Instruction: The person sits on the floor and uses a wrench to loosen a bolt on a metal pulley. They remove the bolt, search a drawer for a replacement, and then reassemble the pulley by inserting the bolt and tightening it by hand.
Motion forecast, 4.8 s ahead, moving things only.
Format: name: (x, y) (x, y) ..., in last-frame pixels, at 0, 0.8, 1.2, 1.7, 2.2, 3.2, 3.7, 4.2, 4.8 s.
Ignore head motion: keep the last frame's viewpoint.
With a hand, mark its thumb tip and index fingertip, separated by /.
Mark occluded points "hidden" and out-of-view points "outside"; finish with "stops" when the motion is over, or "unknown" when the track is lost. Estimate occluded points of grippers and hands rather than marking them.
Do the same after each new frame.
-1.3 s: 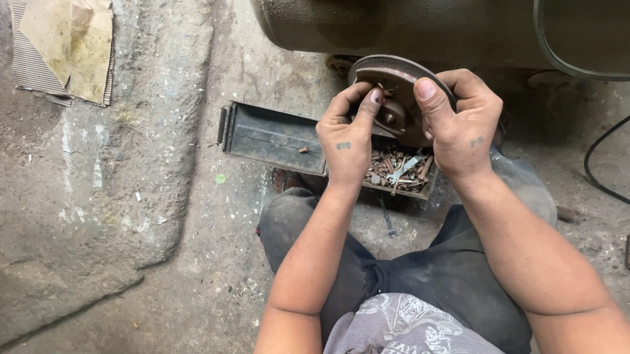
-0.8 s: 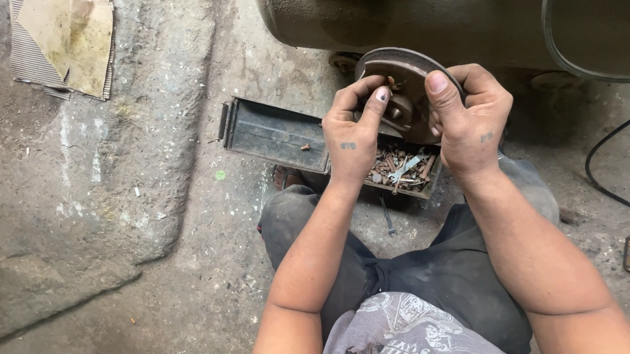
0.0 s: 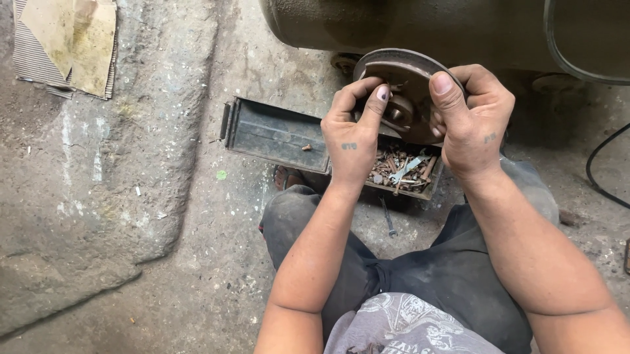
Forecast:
round metal pulley wheel: (408, 96) (411, 93) (403, 95) (401, 98) (394, 88) (349, 67) (385, 96) (372, 102) (345, 87)
small metal bolt: (391, 88) (391, 82) (382, 82) (377, 87) (318, 101) (350, 94) (485, 46) (485, 88) (381, 110)
left hand: (384, 91)/(381, 82) (388, 91)/(385, 79) (384, 97)/(385, 87) (380, 101)/(377, 94) (308, 95)/(322, 90) (342, 90)/(332, 82) (343, 88)/(325, 54) (339, 89)/(343, 85) (303, 88)/(317, 91)
right hand: (437, 75)/(439, 92) (443, 73)/(436, 80) (449, 78)/(446, 91) (457, 78)/(451, 87) (481, 47)/(435, 95) (348, 115)/(357, 93) (477, 52)/(490, 35) (478, 96)/(495, 75) (376, 115)/(393, 99)

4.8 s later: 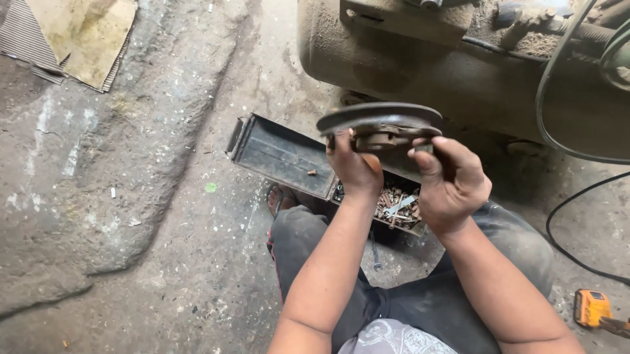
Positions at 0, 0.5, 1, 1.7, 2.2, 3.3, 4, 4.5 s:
round metal pulley wheel: (380, 125) (376, 96) (372, 122) (379, 122) (381, 123) (383, 121) (389, 123) (392, 124)
small metal bolt: (423, 149) (395, 126) (402, 129) hidden hidden hidden hidden hidden
left hand: (341, 119)/(353, 124) (350, 107)/(361, 105) (356, 113)/(352, 120) (354, 117)/(345, 121) (353, 117)/(342, 122) (356, 115)/(344, 124) (360, 115)/(350, 126) (358, 118)/(351, 124)
right hand: (419, 153)/(436, 142) (397, 125)/(408, 111) (401, 133)/(414, 123) (397, 130)/(405, 128) (404, 132)/(407, 126) (408, 130)/(412, 127) (412, 126)/(410, 134) (416, 130)/(419, 127)

